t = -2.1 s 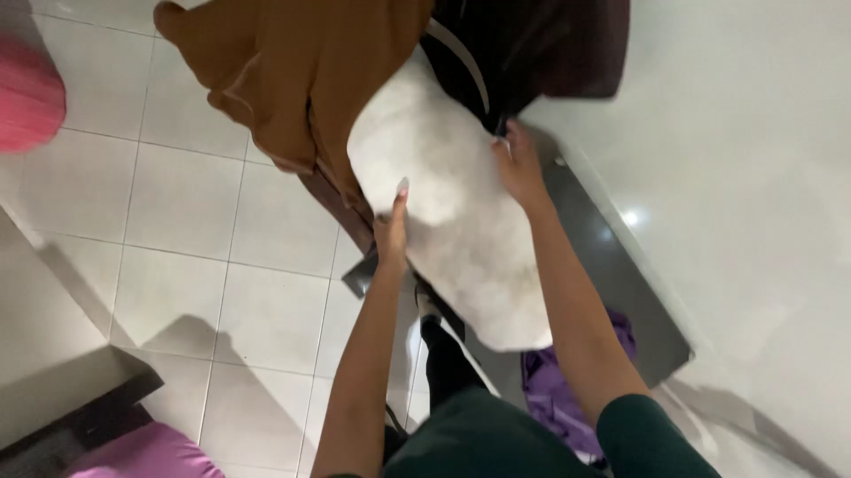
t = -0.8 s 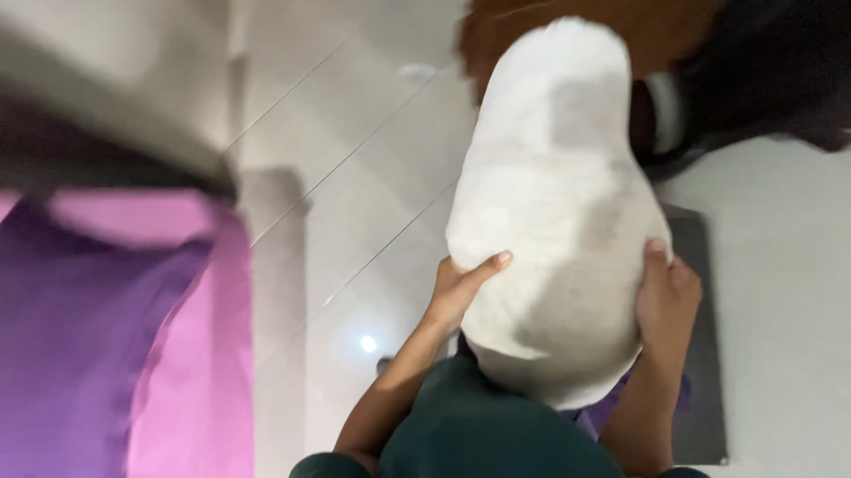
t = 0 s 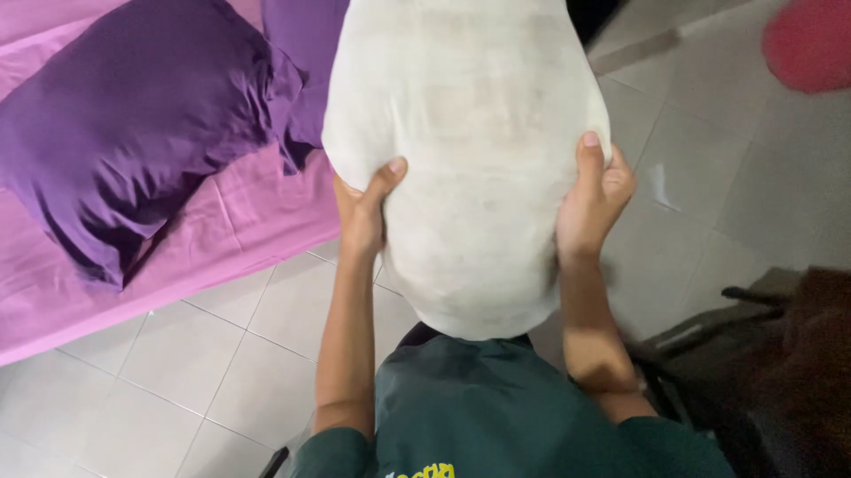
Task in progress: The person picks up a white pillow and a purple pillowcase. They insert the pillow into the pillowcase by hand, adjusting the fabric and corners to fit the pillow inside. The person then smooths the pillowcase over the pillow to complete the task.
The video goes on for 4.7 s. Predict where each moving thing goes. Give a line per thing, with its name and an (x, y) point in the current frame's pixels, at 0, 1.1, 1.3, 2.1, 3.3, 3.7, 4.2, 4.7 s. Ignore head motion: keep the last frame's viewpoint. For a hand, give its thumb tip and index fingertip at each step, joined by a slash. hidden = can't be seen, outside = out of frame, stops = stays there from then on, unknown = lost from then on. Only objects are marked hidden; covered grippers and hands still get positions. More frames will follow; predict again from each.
white bolster pillow: (468, 133) (331, 54) (338, 54) (325, 199) stops
purple bolster pillowcase: outside outside outside outside outside outside (476, 428) (347, 374)
left hand: (402, 160)/(375, 137) (357, 176)/(316, 135) (361, 172)/(321, 129) (352, 325)/(367, 319) outside (503, 461)/(523, 444) (447, 452)/(447, 444) (312, 385)/(311, 379)
right hand: (591, 136)/(577, 157) (357, 56)/(359, 18) (382, 71)/(394, 39) outside outside outside (504, 446)/(517, 433) (413, 388)/(404, 377)

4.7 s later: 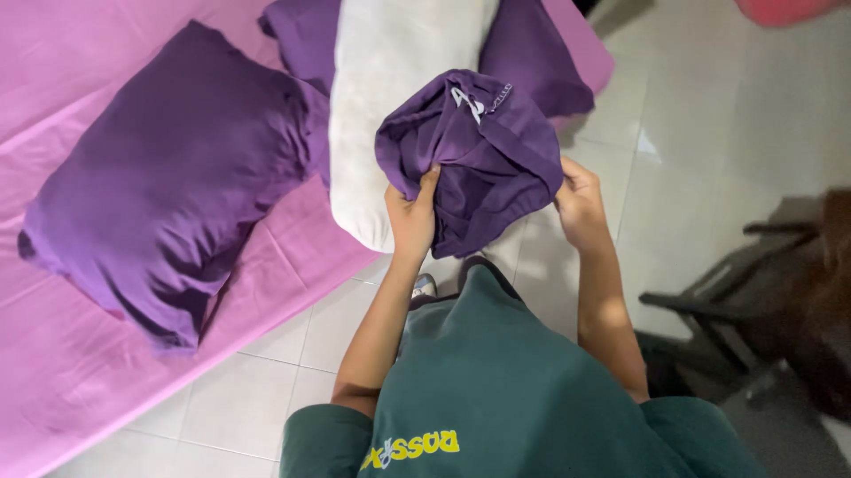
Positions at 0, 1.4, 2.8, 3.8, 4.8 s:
purple bolster pillowcase: (468, 159) (360, 121) (362, 138) (362, 136) (369, 98)
left hand: (435, 173)/(434, 164) (402, 164)/(320, 119) (318, 129)/(348, 129) (326, 154)/(346, 148) (406, 123)/(364, 94)
right hand: (538, 166)/(527, 159) (445, 92)/(441, 101) (429, 54)/(449, 47) (458, 35)/(453, 61) (444, 53)/(419, 55)

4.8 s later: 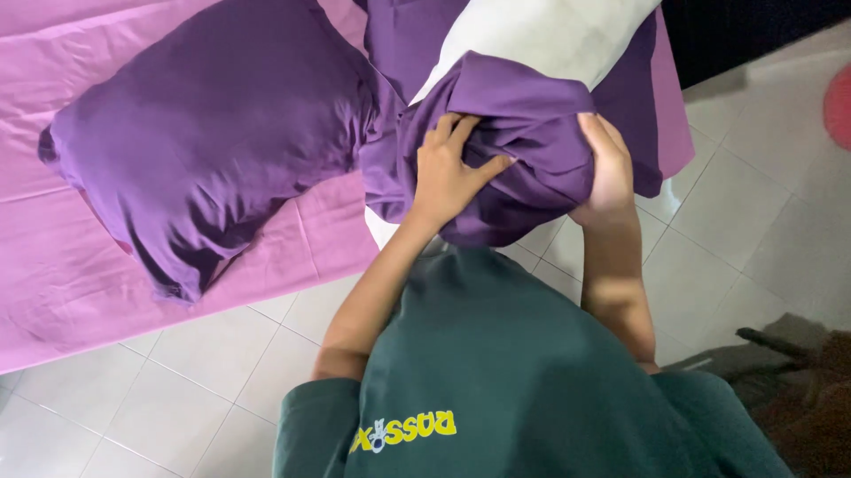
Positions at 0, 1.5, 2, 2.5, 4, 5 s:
purple bolster pillowcase: (505, 143) (497, 144) (517, 150) (533, 135) (519, 179) (507, 138)
left hand: (509, 161)/(478, 115) (521, 175)/(483, 122) (469, 134)/(470, 147) (417, 136)/(389, 85) (450, 145)/(465, 152) (503, 165)/(497, 148)
right hand: (585, 115)/(555, 104) (543, 96)/(524, 91) (584, 100)/(662, 17) (734, 83)/(718, 143) (597, 126)/(586, 129) (610, 100)/(576, 126)

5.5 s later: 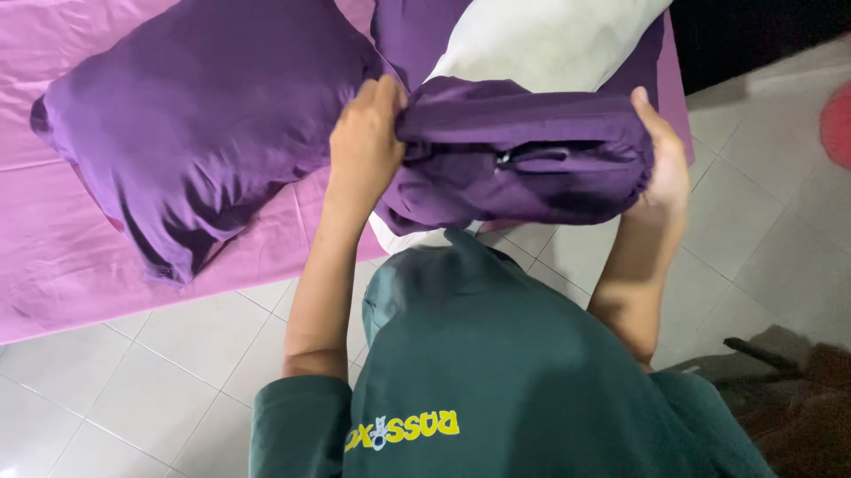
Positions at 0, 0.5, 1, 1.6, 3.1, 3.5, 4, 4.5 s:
purple bolster pillowcase: (512, 153) (485, 129) (496, 125) (454, 146) (534, 196) (493, 25) outside outside
left hand: (382, 124)/(396, 106) (391, 86)/(402, 72) (401, 104)/(363, 81) (421, 162)/(392, 150) (485, 180)/(485, 171) (471, 27)/outside outside (400, 4)/(373, 30)
right hand: (646, 94)/(619, 119) (554, 190)/(605, 99) (653, 119)/(652, 91) (472, 184)/(484, 136) (598, 185)/(623, 160) (529, 6)/outside outside outside

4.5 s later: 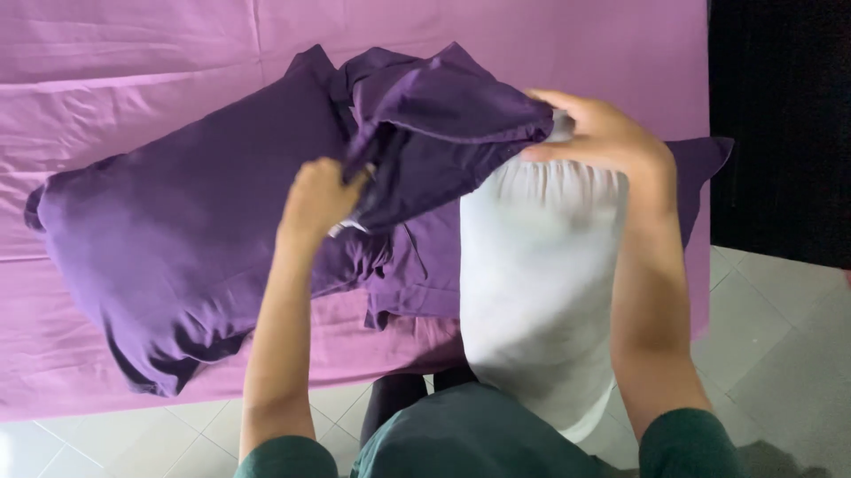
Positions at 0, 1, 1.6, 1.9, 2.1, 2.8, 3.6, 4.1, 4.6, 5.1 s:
white bolster pillow: (543, 272) (472, 310) (478, 301) (487, 298) (497, 299) (491, 305) (509, 307) (494, 308) (489, 297) (500, 289)
purple bolster pillowcase: (432, 126) (424, 117) (411, 136) (421, 137) (417, 148) (424, 162) (422, 161) (438, 168) (449, 163) (473, 167)
left hand: (365, 174)/(335, 190) (428, 185)/(439, 171) (361, 183)/(367, 177) (389, 245)/(390, 241) (426, 250)/(392, 222) (450, 250)/(459, 245) (459, 262)/(438, 256) (452, 245)/(448, 232) (403, 197)/(399, 192) (448, 222)/(438, 214)
right hand: (526, 165)/(531, 92) (472, 297)/(492, 225) (483, 258)/(506, 203) (507, 234)/(527, 200) (516, 232)/(526, 202) (480, 246)/(541, 169) (480, 173)/(468, 170) (499, 281)/(541, 223) (512, 239)/(550, 230) (576, 238)/(588, 233)

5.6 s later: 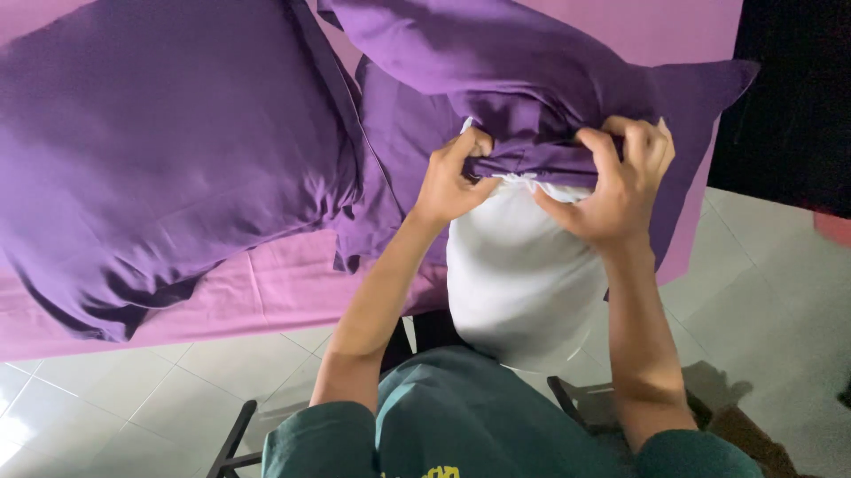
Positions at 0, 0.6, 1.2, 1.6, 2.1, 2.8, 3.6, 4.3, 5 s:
white bolster pillow: (529, 250) (571, 222) (563, 219) (566, 215) (556, 217) (537, 231) (549, 226) (552, 231) (512, 206)
purple bolster pillowcase: (519, 77) (599, 67) (568, 70) (568, 71) (543, 85) (508, 68) (532, 59) (552, 77) (493, 51)
left hand: (496, 175)/(486, 156) (559, 117)/(588, 88) (535, 156)/(517, 142) (542, 156)/(531, 150) (486, 212)/(487, 192) (496, 182)/(471, 157) (518, 184)/(519, 154) (498, 212)/(473, 176) (456, 173)/(457, 160)
right hand: (528, 180)/(576, 140) (643, 201)/(698, 169) (619, 183)/(716, 137) (670, 187)/(641, 217) (661, 173)/(638, 175) (606, 151)/(604, 144) (553, 194)/(603, 177) (679, 196)/(662, 204) (526, 217)/(557, 203)

